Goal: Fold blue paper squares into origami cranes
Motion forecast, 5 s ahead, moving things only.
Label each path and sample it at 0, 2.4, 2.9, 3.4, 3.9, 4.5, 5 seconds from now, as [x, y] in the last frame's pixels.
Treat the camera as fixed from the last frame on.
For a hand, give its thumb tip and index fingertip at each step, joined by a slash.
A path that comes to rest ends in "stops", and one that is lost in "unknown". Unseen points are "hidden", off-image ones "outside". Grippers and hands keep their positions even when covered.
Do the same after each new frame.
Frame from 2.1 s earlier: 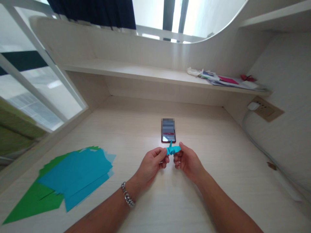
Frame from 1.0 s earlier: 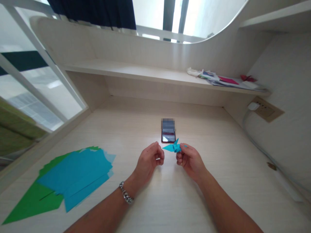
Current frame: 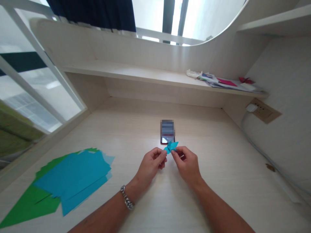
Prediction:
blue origami crane: [171, 147] [228, 125] [227, 127] [228, 128] stops
right hand: [173, 153]/[173, 153] [231, 127]/[230, 126] [231, 130]/[229, 129] [231, 130]/[229, 130] [233, 132]/[232, 130] [196, 157]/[192, 160] [193, 161]/[191, 162]

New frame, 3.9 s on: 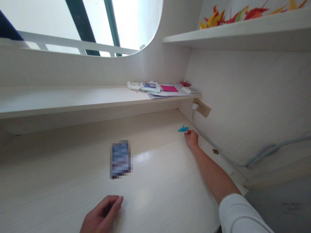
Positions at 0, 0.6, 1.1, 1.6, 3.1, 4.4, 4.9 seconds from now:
blue paper square: hidden hidden hidden outside [117, 219] [123, 215] [114, 213]
left hand: [124, 201]/[122, 205] [102, 229]/outside outside outside [108, 232]/[107, 210] [117, 219]/[113, 208] [105, 207]/[106, 201]
right hand: [186, 133]/[186, 131] [149, 185]/[148, 188] [147, 191]/[149, 189] [148, 192]/[150, 189] [127, 202]/[132, 202] [136, 197]/[139, 194] [136, 196]/[130, 195]

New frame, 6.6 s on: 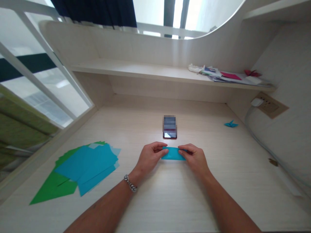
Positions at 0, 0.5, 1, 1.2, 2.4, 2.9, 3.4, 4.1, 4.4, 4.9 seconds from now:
blue paper square: [173, 153] [173, 155] [173, 157] [173, 157] [173, 158] [172, 159] [170, 161] [170, 168] stops
left hand: [168, 150]/[168, 146] [168, 151]/[169, 146] [168, 154]/[171, 150] [168, 154]/[170, 149] [168, 154]/[170, 150] [169, 154]/[171, 155] [171, 154]/[172, 156] [174, 156]/[174, 158] stops

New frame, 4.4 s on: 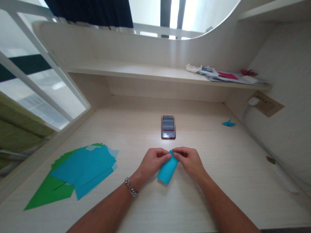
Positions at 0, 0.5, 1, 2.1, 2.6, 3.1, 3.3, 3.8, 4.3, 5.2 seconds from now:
blue paper square: [168, 168] [168, 168] [167, 168] [168, 162] [169, 161] [170, 156] [175, 152] [173, 149] [173, 150] [165, 160]
left hand: [172, 156]/[172, 158] [172, 156]/[172, 157] [172, 155]/[172, 157] [169, 152]/[169, 154] [169, 150]/[169, 152] [169, 149]/[170, 147] [171, 152]/[172, 155] [170, 151]/[169, 155] [171, 152]/[171, 156] [167, 150]/[165, 152]
right hand: [174, 154]/[171, 151] [174, 154]/[172, 151] [174, 154]/[171, 151] [174, 149]/[174, 153] [172, 152]/[174, 157] [172, 152]/[174, 156] [176, 148]/[178, 153] [173, 151]/[173, 155] [174, 151]/[173, 155] [170, 159]/[173, 165]

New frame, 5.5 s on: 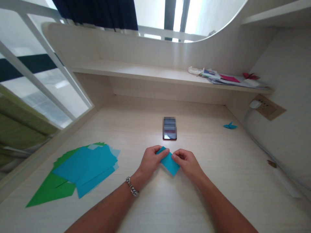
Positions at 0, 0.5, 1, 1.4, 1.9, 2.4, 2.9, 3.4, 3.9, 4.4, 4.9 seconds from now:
blue paper square: [169, 161] [171, 162] [167, 158] [169, 154] [176, 161] [169, 166] [164, 156] [164, 157] [164, 156] [162, 163] [162, 163]
left hand: [168, 150]/[167, 155] [170, 151]/[169, 155] [164, 146]/[164, 150] [165, 146]/[164, 151] [164, 159]/[166, 163] [169, 158]/[170, 157] [166, 150]/[166, 149] [167, 151]/[168, 150] [167, 151]/[167, 151] [167, 153]/[168, 151] [166, 154]/[167, 153]
right hand: [173, 156]/[173, 160] [174, 157]/[174, 159] [179, 158]/[178, 160] [177, 151]/[177, 153] [181, 150]/[182, 153] [176, 155]/[175, 155] [172, 150]/[171, 148] [172, 151]/[171, 149] [172, 151]/[173, 149] [172, 153]/[171, 150] [174, 154]/[173, 151]

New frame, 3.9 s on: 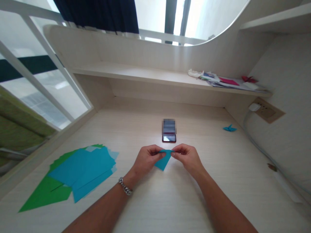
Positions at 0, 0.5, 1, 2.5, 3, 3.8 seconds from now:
blue paper square: [163, 159] [161, 166] stops
left hand: [167, 154]/[166, 154] [166, 156]/[167, 153] [165, 157]/[167, 156] stops

